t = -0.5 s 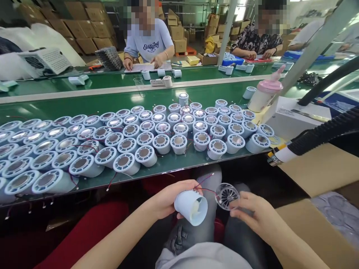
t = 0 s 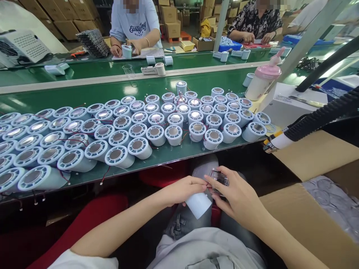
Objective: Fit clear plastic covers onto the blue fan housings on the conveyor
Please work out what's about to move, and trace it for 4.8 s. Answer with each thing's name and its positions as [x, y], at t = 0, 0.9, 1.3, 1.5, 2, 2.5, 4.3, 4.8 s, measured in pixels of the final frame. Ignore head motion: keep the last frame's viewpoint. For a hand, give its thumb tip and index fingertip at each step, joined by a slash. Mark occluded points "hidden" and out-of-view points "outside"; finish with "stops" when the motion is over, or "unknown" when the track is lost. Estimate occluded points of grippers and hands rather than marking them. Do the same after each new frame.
light blue fan housing with wires: [199, 203] [208, 188] [211, 194] [211, 195] [212, 196] [213, 197] [246, 184] [218, 178]
clear plastic cover: [218, 182] [216, 191] [220, 196] [220, 197] [222, 198] [223, 199] hidden hidden
left hand: [209, 189]/[211, 196] [212, 202]/[211, 174] [211, 219]/[217, 176] [211, 221]/[216, 177] [211, 221]/[218, 179] [209, 221]/[218, 181] [261, 174]/[249, 171] [227, 168]/[226, 171]
right hand: [218, 193]/[206, 180] [218, 205]/[215, 188] [223, 207]/[221, 189] [223, 205]/[220, 187] [228, 190]/[220, 185] [227, 180]/[221, 189] outside outside

